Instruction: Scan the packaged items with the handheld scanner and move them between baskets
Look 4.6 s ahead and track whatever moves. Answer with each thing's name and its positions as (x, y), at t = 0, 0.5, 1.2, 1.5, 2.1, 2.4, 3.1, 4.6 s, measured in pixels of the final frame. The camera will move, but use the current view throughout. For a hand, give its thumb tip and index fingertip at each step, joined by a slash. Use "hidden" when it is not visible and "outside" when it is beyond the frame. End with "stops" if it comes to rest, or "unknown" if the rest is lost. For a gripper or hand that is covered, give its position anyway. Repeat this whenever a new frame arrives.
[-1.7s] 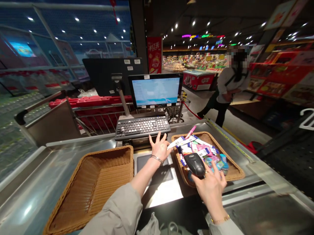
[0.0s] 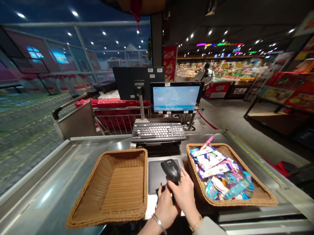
black handheld barcode scanner: (171, 172) (161, 178) (167, 162) (166, 161) (170, 163) (170, 164) (170, 164) hidden
black smartphone: hidden hidden hidden outside outside outside (193, 171) (159, 174)
left hand: (182, 201)/(178, 183) (173, 197)/(168, 187) (175, 167)/(173, 165) (174, 164)/(172, 165) (183, 172)/(174, 167) (205, 195)/(196, 183) (183, 162)/(195, 164) (151, 162)/(170, 163)
right hand: (169, 178)/(170, 173) (168, 131)/(175, 139) (195, 193)/(199, 214) outside outside outside (187, 185)/(202, 170) (173, 175)/(167, 174)

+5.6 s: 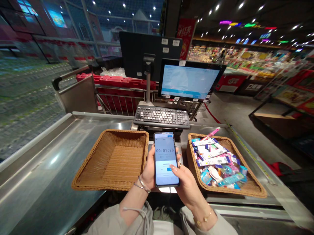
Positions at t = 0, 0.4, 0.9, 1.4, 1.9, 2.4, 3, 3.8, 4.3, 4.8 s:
black smartphone: (166, 159) (168, 160) (167, 160) (170, 166) (170, 168) (171, 167) (171, 170) (171, 170) stops
left hand: (155, 145)/(177, 149) (158, 146)/(176, 147) (158, 147)/(175, 148) (161, 151)/(177, 152) (162, 152)/(178, 153) (160, 151)/(181, 155) (160, 151)/(184, 157) (161, 152)/(184, 155) (162, 153)/(182, 155) (163, 153)/(183, 158)
right hand: (172, 165)/(165, 161) (182, 156)/(175, 151) unknown

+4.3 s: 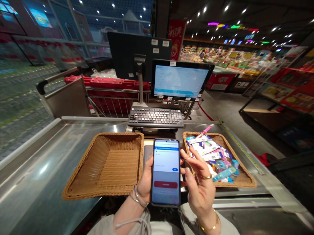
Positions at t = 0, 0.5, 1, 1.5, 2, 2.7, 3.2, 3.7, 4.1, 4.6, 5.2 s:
left hand: (156, 154)/(176, 155) (157, 154)/(177, 158) (157, 154)/(178, 157) (156, 154)/(179, 159) (156, 155)/(178, 159) (157, 156)/(178, 158) (157, 156)/(178, 160) (158, 156)/(179, 160) (157, 155)/(178, 159) (156, 154)/(182, 160) (158, 154)/(180, 157)

